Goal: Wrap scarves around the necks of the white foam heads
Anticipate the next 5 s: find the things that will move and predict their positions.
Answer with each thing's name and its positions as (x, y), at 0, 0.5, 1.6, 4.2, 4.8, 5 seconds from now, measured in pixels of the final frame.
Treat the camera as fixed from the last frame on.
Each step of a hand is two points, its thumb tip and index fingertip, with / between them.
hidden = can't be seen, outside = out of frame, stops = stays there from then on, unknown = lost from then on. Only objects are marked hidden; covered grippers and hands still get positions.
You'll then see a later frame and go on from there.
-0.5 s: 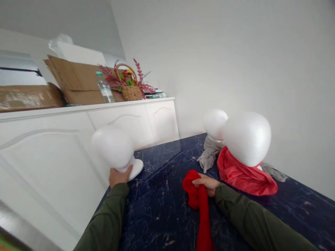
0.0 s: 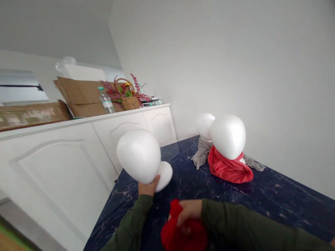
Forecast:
white foam head: (141, 160) (160, 170) (164, 176) stops
long red knit scarf: (181, 230) hidden outside (208, 191) (212, 196) (218, 213)
left hand: (158, 176)/(150, 172) (176, 192)/(167, 182) outside (114, 153)/(118, 151) (152, 226)/(158, 223) (175, 222)/(176, 212)

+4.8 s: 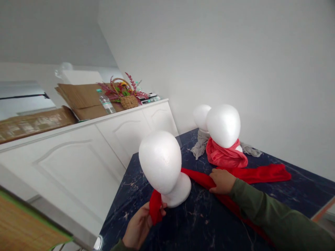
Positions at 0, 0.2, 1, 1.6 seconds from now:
long red knit scarf: (207, 182) (212, 196) (217, 198) (215, 204)
left hand: (153, 209)/(158, 206) (174, 205)/(175, 197) unknown
right hand: (211, 189)/(211, 179) (201, 193)/(204, 193) (177, 204)/(184, 204) (183, 210)/(183, 204)

